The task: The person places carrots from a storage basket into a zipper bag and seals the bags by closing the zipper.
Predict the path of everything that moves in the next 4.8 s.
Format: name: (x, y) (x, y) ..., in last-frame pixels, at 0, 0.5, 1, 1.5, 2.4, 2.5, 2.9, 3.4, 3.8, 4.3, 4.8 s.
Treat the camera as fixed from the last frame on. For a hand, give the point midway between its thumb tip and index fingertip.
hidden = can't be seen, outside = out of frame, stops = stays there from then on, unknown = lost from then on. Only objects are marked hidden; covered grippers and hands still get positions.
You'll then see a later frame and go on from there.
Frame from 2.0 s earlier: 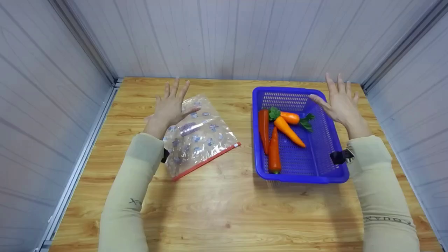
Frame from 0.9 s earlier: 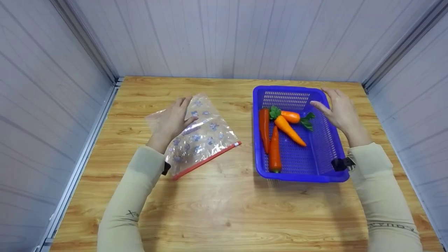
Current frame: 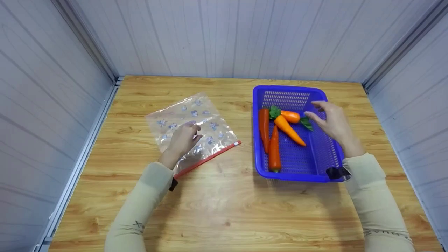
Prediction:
clear zipper bag with red zip: (194, 133) (194, 133) (194, 133) (193, 133) (194, 132) (195, 132) (197, 134) (200, 142) (208, 145) (213, 148) (216, 147)
left hand: (198, 132) (204, 147) (206, 158) (206, 157) (207, 153) (208, 152) (213, 149) (223, 147) (231, 145) (234, 147) (223, 140)
right hand: (307, 106) (303, 113) (300, 122) (293, 129) (276, 135) (274, 135) (261, 139) (243, 144) (236, 144) (237, 144) (245, 145)

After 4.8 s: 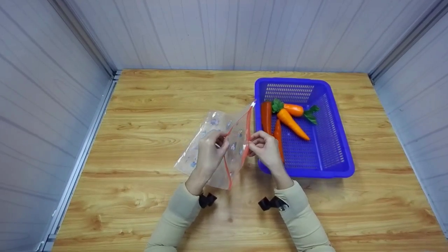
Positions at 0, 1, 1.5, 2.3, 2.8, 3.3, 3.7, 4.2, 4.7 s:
dark orange carrot with short stem: (279, 143) (279, 143) (279, 143) (279, 143) (279, 143) (277, 144) (278, 143) (282, 137) (292, 131)
right hand: (247, 141) (251, 139) (272, 136) (280, 143) (277, 148) (275, 152) (279, 152) (286, 145) (300, 134)

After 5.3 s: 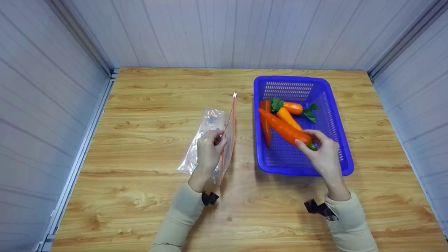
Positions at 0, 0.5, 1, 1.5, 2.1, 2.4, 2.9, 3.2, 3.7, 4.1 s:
clear zipper bag with red zip: (211, 142) (211, 143) (212, 142) (212, 144) (219, 143) (220, 144) (215, 144) stops
dark orange carrot with short stem: (287, 130) (275, 137) (268, 144) (266, 146) (254, 146) (244, 150) (203, 147) stops
right hand: (297, 135) (290, 141) (284, 147) (281, 149) (263, 146) (255, 141) (261, 138) (273, 128) (282, 106) (276, 104)

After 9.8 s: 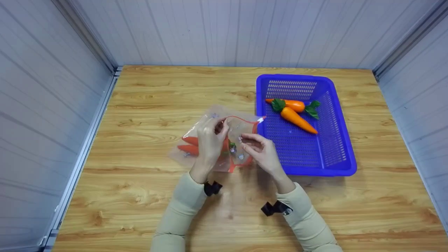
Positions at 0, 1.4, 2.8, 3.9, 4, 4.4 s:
right hand: (240, 140) (281, 121) (294, 111) (290, 114) (290, 113) (289, 109)

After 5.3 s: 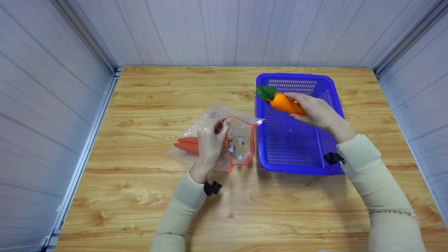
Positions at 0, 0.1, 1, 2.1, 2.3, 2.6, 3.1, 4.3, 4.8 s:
light orange carrot with green leaves: (289, 106) (290, 109) (279, 145) (246, 145) (244, 144) (241, 144) (235, 151) (237, 146) (237, 146)
right hand: (286, 105) (287, 108) (274, 145) (240, 140) (236, 138) (231, 138) (229, 142) (278, 104) (294, 99)

